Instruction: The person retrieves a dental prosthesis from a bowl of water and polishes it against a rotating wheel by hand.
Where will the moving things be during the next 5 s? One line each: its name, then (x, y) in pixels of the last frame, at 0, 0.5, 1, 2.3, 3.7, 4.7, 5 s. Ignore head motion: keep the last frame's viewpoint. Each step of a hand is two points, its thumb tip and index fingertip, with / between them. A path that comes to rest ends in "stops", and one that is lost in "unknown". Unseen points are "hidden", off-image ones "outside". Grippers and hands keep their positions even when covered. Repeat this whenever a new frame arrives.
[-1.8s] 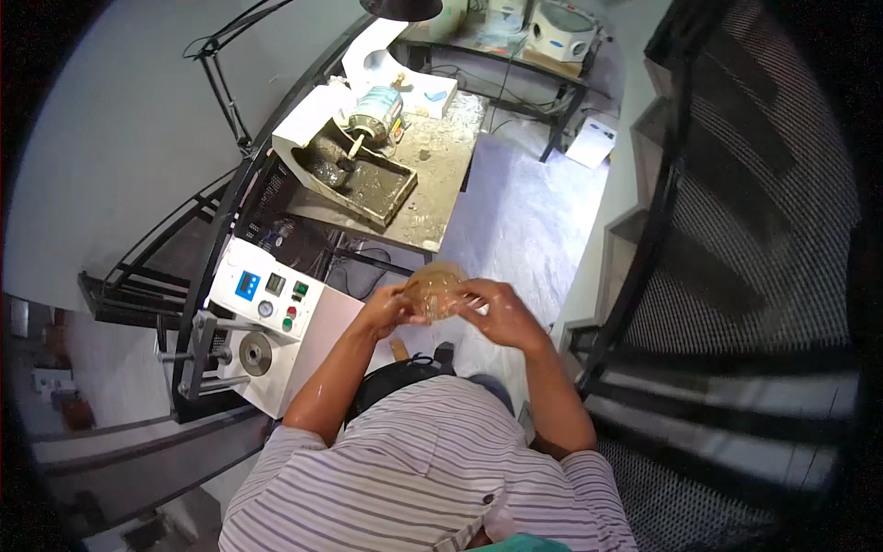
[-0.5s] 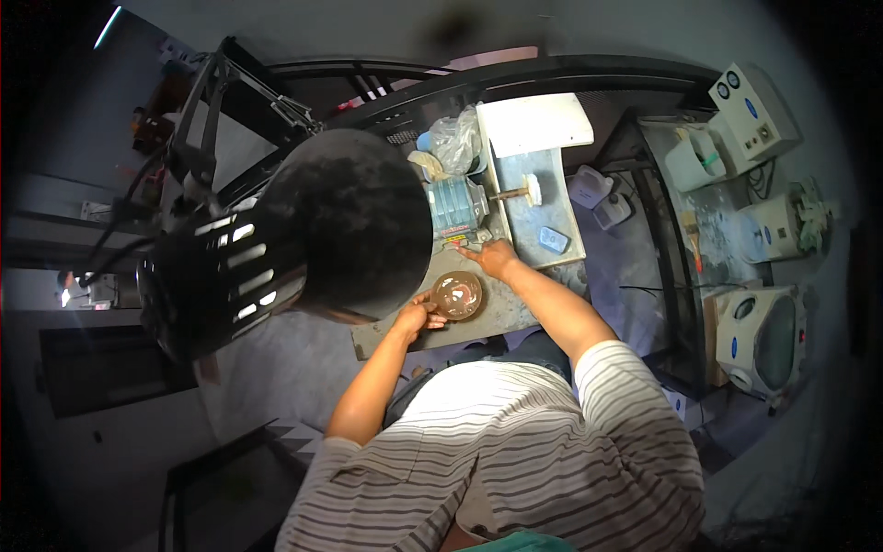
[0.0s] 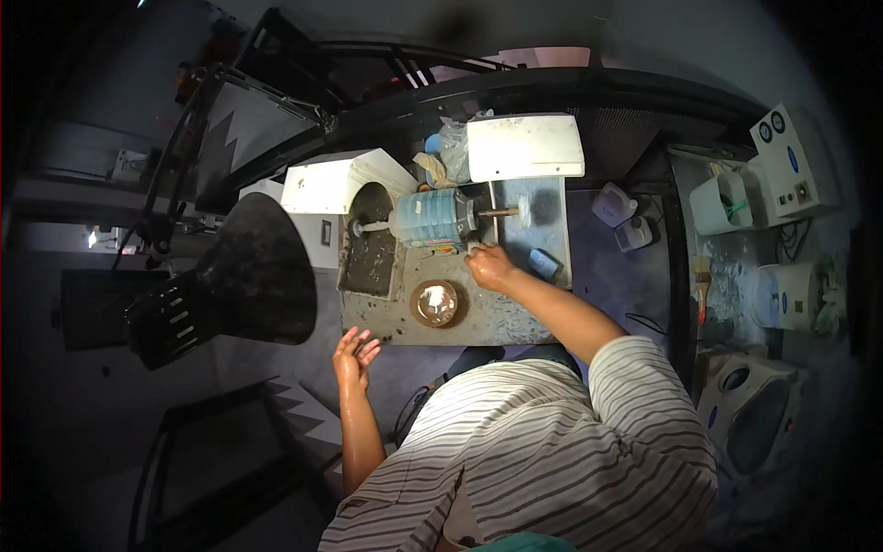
brown translucent bowl: (437, 304) (437, 304) (437, 304) (437, 304) (438, 300) (459, 281) (457, 284)
blue polishing compound bar: (544, 262) (528, 258) (518, 240) hidden (541, 261) stops
pink dental prosthesis: hidden hidden (438, 305) (438, 305) hidden hidden (455, 280)
left hand: (357, 339)/(355, 328) (493, 282)/(491, 276) (514, 245)/(516, 240) (513, 233)/(510, 241) (418, 308)/(416, 304) (432, 291)/(434, 288) (440, 287)/(441, 285)
right hand: (476, 268)/(466, 258) (530, 265)/(535, 257) (518, 248)/(519, 245) (519, 241)/(513, 243) (449, 308)/(442, 297) (453, 300)/(459, 294) (457, 277)/(454, 272)

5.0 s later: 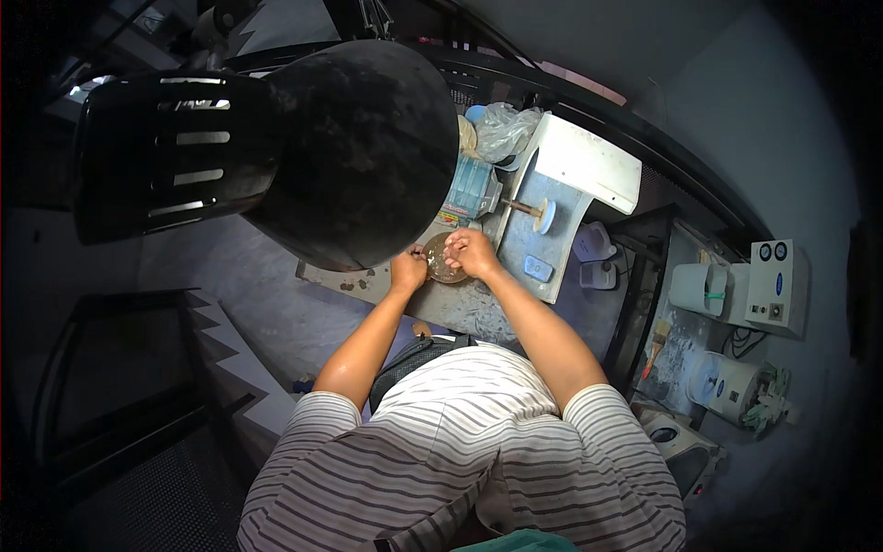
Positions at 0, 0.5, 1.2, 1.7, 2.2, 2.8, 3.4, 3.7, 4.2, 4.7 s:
pink dental prosthesis: (451, 254) (461, 248) (462, 252) (462, 255) (530, 253) (532, 238) stops
left hand: (425, 254)/(427, 253) (424, 239)/(421, 232) (420, 263)/(421, 247) (451, 244)/(452, 237) (524, 237)/(521, 239) (521, 221)/(524, 228) stops
right hand: (447, 251)/(447, 245) (460, 244)/(457, 233) (442, 255)/(439, 254) (467, 253)/(467, 245) (542, 244)/(542, 242) (544, 228)/(539, 229) (541, 227)/(533, 231) (543, 228)/(536, 231) (544, 227)/(546, 224) (545, 230)/(541, 231)

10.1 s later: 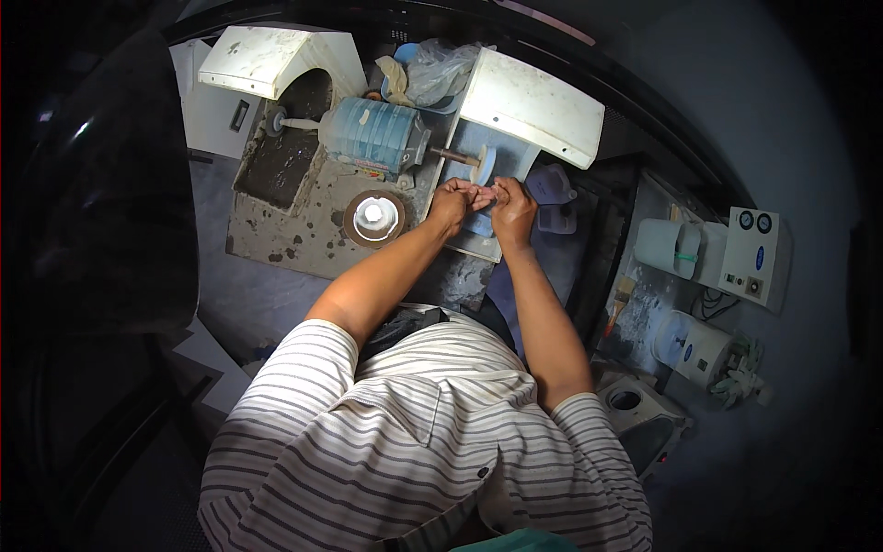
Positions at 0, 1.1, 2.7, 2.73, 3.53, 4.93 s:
left hand: (474, 186)/(476, 186) (467, 174)/(471, 173) stops

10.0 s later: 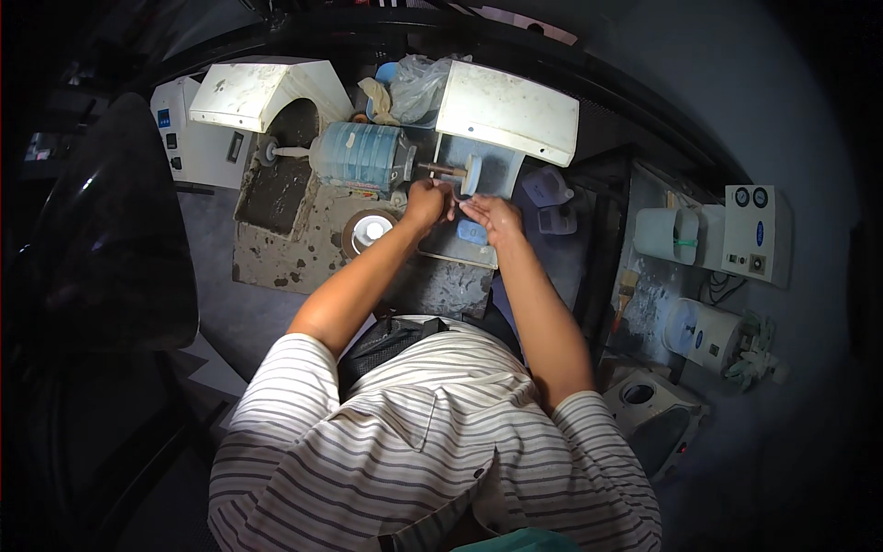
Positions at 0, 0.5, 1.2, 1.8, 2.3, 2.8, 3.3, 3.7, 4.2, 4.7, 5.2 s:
pink dental prosthesis: (458, 201) (433, 232) (391, 271) (371, 277) (379, 277) (383, 271) (397, 253) (421, 244) (450, 234) (465, 207) (463, 205)
left hand: (449, 184)/(451, 195) (407, 225)/(407, 216) (357, 254)/(365, 250) (353, 264)/(365, 255) (363, 262)/(376, 255) (365, 261)/(376, 252) (375, 255)/(378, 244) (407, 248)/(407, 240) (442, 227)/(445, 234) (461, 202)/(462, 205) (458, 198)/(460, 200)
right hand: (478, 195)/(475, 197) (464, 226)/(464, 221) (423, 252)/(422, 243) (388, 284)/(389, 273) (394, 278)/(396, 265) (404, 271)/(403, 260) (428, 249)/(424, 237) (444, 241)/(441, 231) (461, 223)/(455, 223) (468, 207)/(465, 211) (468, 202)/(466, 206)

